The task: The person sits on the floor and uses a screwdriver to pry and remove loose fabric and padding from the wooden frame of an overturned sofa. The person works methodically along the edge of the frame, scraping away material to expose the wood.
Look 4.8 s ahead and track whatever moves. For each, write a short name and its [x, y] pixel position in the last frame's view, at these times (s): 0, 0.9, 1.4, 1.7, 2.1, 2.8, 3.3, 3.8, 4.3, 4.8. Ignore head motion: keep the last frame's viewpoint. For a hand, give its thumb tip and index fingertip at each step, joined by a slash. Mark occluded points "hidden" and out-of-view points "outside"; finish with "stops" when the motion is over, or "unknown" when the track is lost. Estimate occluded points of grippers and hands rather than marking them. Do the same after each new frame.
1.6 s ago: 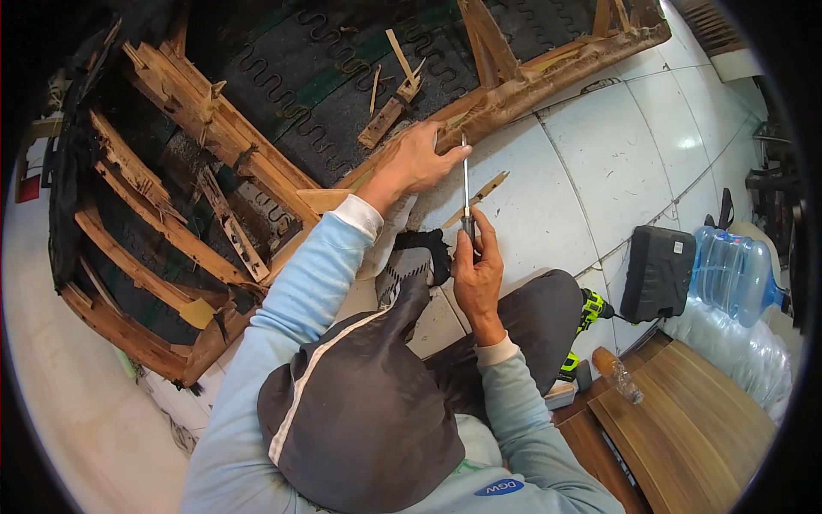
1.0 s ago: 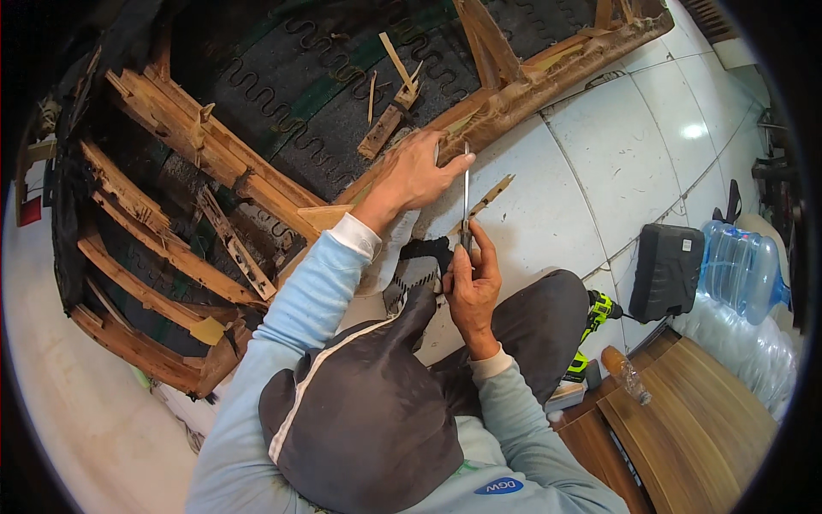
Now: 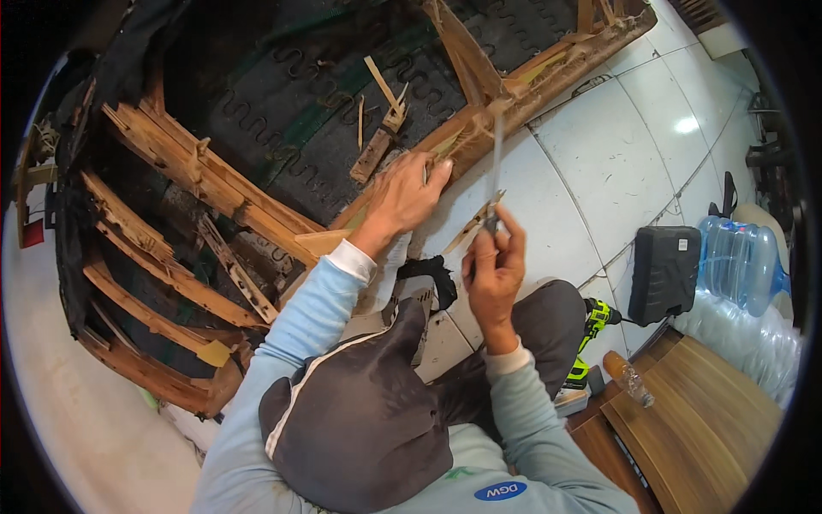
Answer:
screwdriver with dark handle: [493, 199] [448, 233] [450, 217] [448, 214] [446, 212] [466, 208] [456, 224] [466, 214] [451, 227] [447, 222]
right hand: [477, 229]/[493, 200] [437, 252]/[450, 234] [437, 233]/[447, 221] [432, 232]/[437, 220] [434, 224]/[443, 217] [462, 223]/[470, 211] [465, 236]/[444, 234] [456, 229]/[462, 227] [457, 232]/[435, 237] [460, 217]/[434, 235]

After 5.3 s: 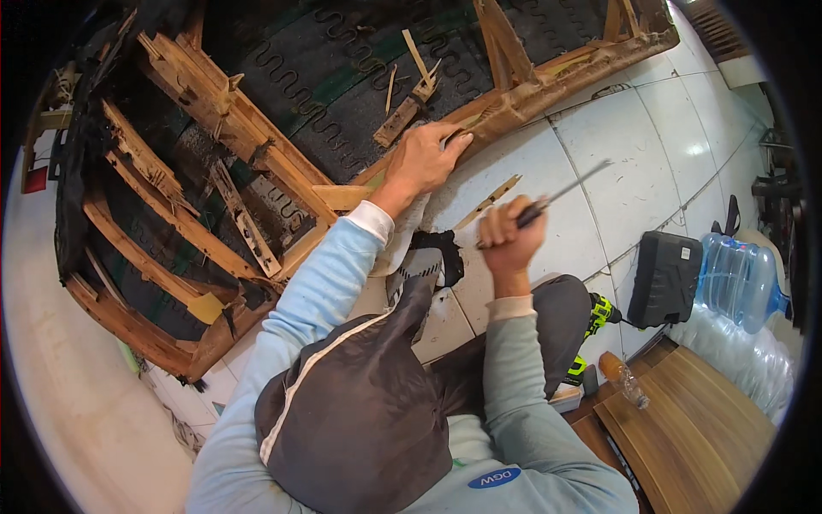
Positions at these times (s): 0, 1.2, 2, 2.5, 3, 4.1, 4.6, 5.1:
screwdriver with dark handle: [545, 203] [548, 85] [541, 97] [549, 123] [558, 158] [489, 96] [500, 102] [551, 120]
brown upholstery fabric flap with gray backing: [461, 139] [472, 146] [472, 147] [471, 147] [475, 141] [469, 137] [487, 165] [478, 164]
left hand: [465, 135]/[459, 127] [462, 140]/[457, 141] [462, 144]/[455, 143] [461, 142]/[451, 144] [469, 145]/[461, 145] [467, 148]/[459, 143] [493, 185]/[482, 179] [488, 170]/[473, 165]
right hand: [544, 199]/[510, 213] [562, 85]/[552, 76] [547, 90]/[542, 80] [555, 124]/[566, 115] [557, 169]/[562, 161] [488, 92]/[496, 71] [515, 99]/[535, 83] [597, 130]/[583, 112]

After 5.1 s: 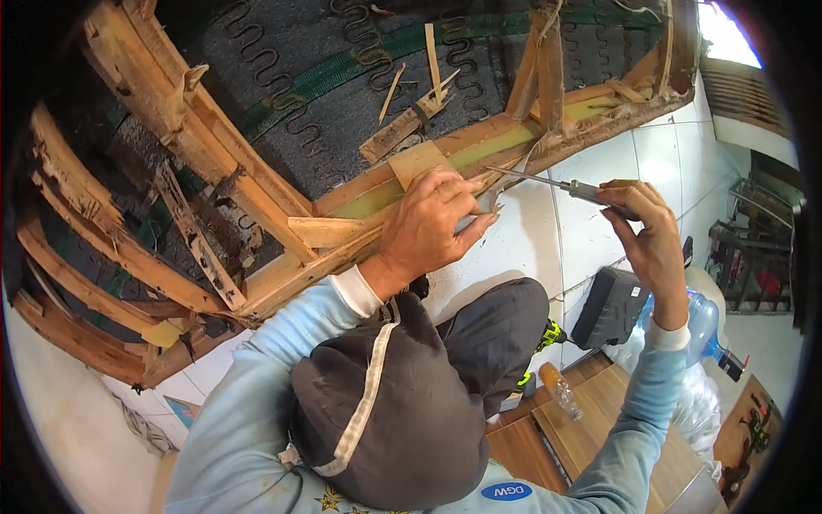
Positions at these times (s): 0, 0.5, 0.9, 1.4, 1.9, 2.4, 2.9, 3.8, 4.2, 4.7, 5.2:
screwdriver with dark handle: [568, 188] [563, 174] [563, 177] [566, 177] [562, 177] [560, 185] [557, 204] [543, 197] [560, 219] [528, 257] [481, 260]
left hand: [487, 220]/[473, 211] [484, 219]/[472, 210] [484, 220]/[472, 211] [485, 220]/[472, 211] [487, 220]/[472, 210] [488, 219]/[472, 210] [486, 220]/[472, 210] [487, 220]/[473, 210] [488, 225]/[472, 217] [476, 201]/[484, 175] [473, 184]/[474, 173]
right hand: [609, 214]/[603, 194] [607, 198]/[601, 179] [615, 195]/[608, 187] [617, 195]/[610, 189] [615, 195]/[607, 187] [614, 213]/[604, 198] [600, 247]/[595, 230] [573, 199]/[561, 220] [573, 250]/[581, 234] [528, 286]/[535, 269] [474, 289]/[486, 271]

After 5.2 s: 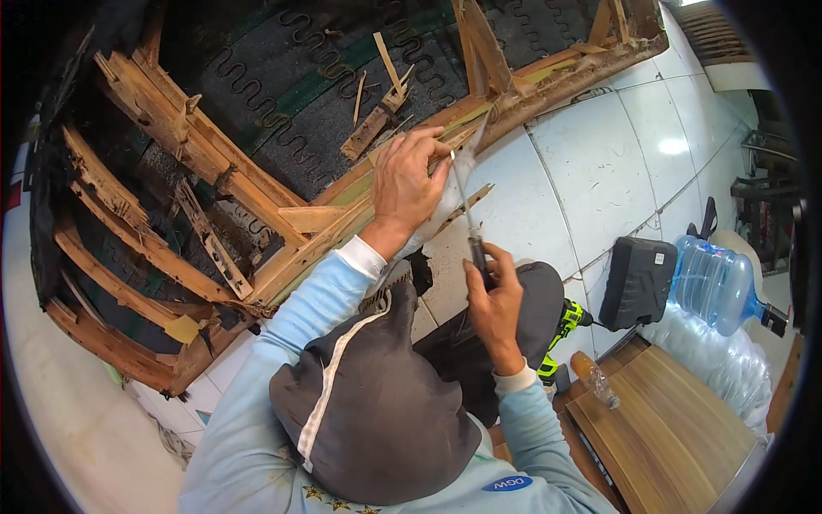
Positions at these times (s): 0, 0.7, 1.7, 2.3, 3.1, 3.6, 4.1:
screwdriver with dark handle: [473, 236] [434, 229] [460, 203] [520, 211] [447, 209] [462, 175] [498, 167]
brown upholstery fabric flap with gray backing: [450, 193] [443, 198] [446, 195] [438, 153] [459, 182] [441, 185] [443, 195]
left hand: [447, 161]/[445, 151] [440, 162]/[447, 143] [449, 169]/[440, 133] [451, 144]/[440, 132] [440, 192]/[448, 163] [429, 160]/[420, 144] [437, 167]/[427, 143]
right hand: [470, 266]/[480, 248] [427, 251]/[418, 250] [450, 209]/[461, 219] [502, 229]/[505, 230] [436, 220]/[429, 219] [448, 179]/[447, 180] [502, 177]/[482, 180]

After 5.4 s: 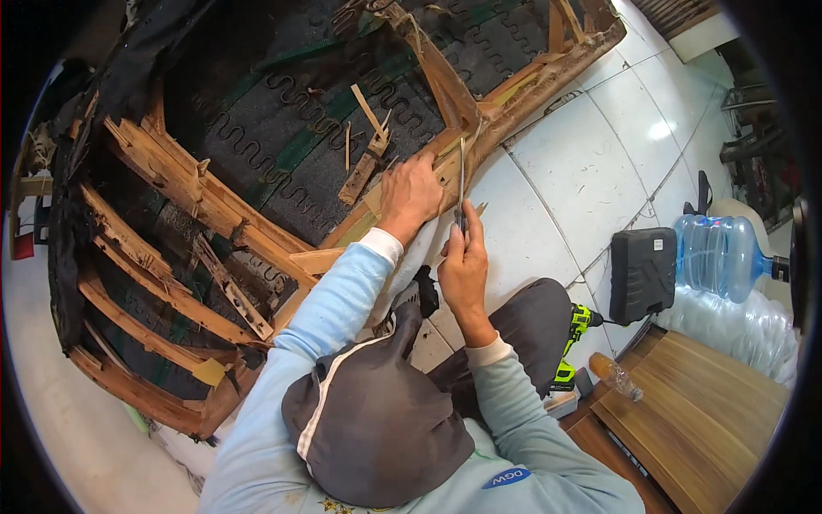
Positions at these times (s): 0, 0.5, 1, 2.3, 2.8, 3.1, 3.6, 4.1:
screwdriver with dark handle: [460, 203] [458, 205] [460, 187] [491, 133] [498, 163] [504, 170] [553, 83] hidden
brown upholstery fabric flap with gray backing: [447, 197] [441, 212] [439, 206] [446, 208] stops
left hand: [443, 175]/[431, 161] [456, 167]/[437, 165] [454, 167]/[434, 168] [454, 167]/[439, 165] [458, 166]/[440, 166] [459, 166]/[442, 164] [458, 169]/[441, 169] [458, 173]/[440, 168]
right hand: [456, 229]/[466, 205] [442, 220]/[458, 204] [450, 200]/[467, 186] [493, 118]/[495, 125] [495, 168]/[501, 157] [496, 173]/[520, 166] [582, 42]/[569, 60] [555, 25]/[553, 42]

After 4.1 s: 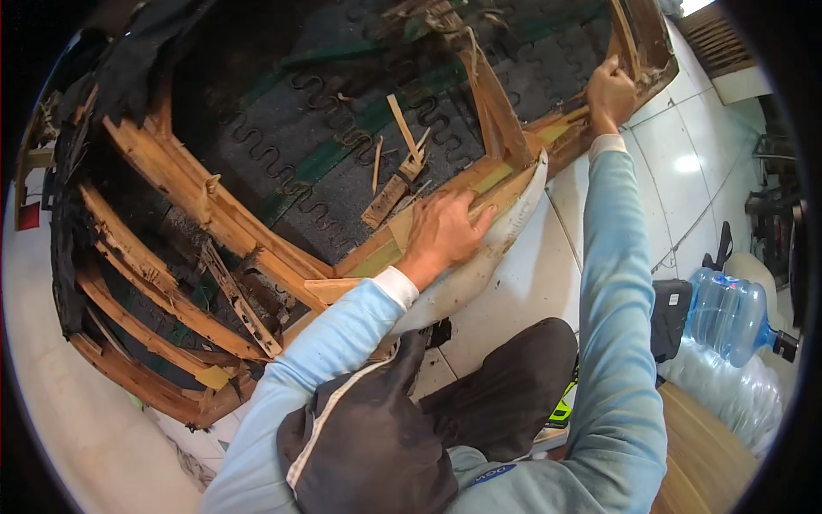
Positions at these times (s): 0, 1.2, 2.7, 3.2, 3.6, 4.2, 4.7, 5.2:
screwdriver with dark handle: hidden [555, 235] [541, 218] [553, 221] [563, 195] [567, 192] [572, 181] [537, 226]
left hand: [490, 208]/[471, 198] [536, 203]/[534, 176] [543, 181]/[496, 168] [544, 190]/[497, 172] stops
right hand: [613, 55]/[606, 71] [554, 259]/[564, 237] [537, 230]/[515, 221] [550, 241]/[560, 228] [569, 214]/[573, 198] [573, 210]/[572, 195] [581, 191]/[582, 187] [548, 227]/[538, 260]

